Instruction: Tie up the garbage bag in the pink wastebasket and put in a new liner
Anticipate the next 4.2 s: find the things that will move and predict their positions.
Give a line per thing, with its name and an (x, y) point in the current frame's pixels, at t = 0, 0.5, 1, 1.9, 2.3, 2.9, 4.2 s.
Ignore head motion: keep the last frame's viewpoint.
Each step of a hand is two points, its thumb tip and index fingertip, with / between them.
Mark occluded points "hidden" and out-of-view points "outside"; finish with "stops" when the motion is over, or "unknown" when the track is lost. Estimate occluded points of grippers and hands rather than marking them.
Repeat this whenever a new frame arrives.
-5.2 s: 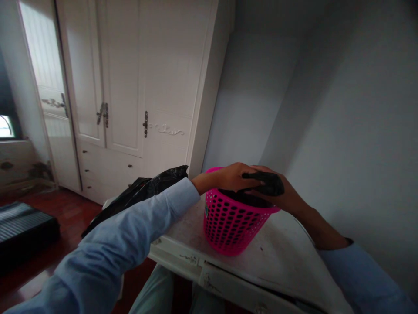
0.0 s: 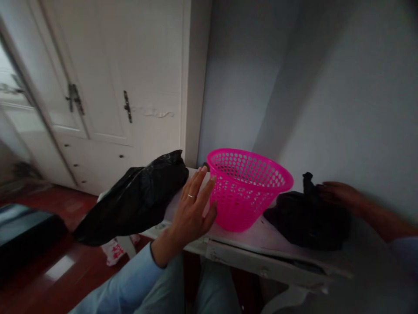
empty black bin liner: (134, 199) (138, 197) (98, 223) (212, 110) (295, 98) (272, 140) (255, 183)
left hand: (211, 201)/(216, 178) (118, 203)/(111, 196) (137, 192)/(130, 187) (148, 154)/(155, 157) (233, 52)/(224, 74) (215, 102)/(212, 107) (182, 167)/(188, 168)

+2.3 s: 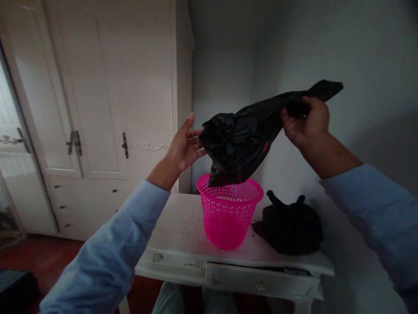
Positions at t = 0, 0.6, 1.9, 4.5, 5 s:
pink perforated wastebasket: (229, 213) (229, 213) (229, 213) (229, 213) (230, 236)
empty black bin liner: (245, 140) (234, 167) (235, 198) (234, 204) (241, 228)
left hand: (203, 123)/(200, 131) (198, 143)/(196, 147) (178, 193)/(183, 193) (215, 217)/(217, 210) (229, 283)/(222, 289)
right hand: (299, 99)/(301, 97) (271, 152)/(268, 156) (278, 211)/(282, 210) (230, 187)/(225, 187) unknown

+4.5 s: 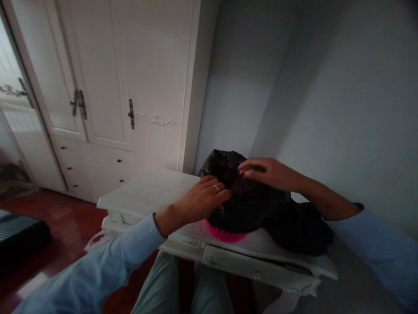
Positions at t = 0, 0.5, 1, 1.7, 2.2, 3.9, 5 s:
pink perforated wastebasket: (225, 231) (241, 228) (234, 226) (230, 226) (230, 211) (217, 228) (217, 228)
empty black bin liner: (243, 194) (249, 219) (240, 221) (232, 219) (232, 207) (225, 192) (225, 192)
left hand: (225, 206)/(228, 199) (235, 277)/(225, 280) (212, 274)/(208, 276) (202, 286)/(203, 282) (202, 245)/(204, 247) (186, 282)/(185, 280) (190, 283)/(185, 285)

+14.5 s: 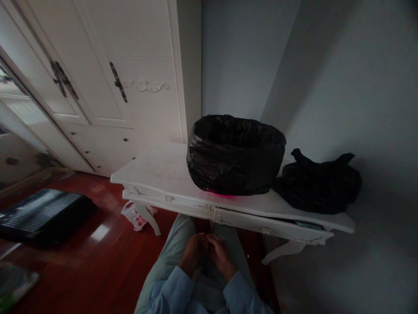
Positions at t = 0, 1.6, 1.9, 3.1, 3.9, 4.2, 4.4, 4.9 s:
empty black bin liner: (236, 155) (236, 155) (236, 155) (236, 155) (231, 144) (228, 145) (229, 143) (233, 138)
left hand: (205, 234)/(203, 236) (208, 237)/(205, 235) (206, 235)/(204, 234) (220, 226)/(226, 219) (251, 185)/(267, 161) (252, 177)/(258, 171) (252, 172)/(255, 163) (236, 161)/(239, 162)

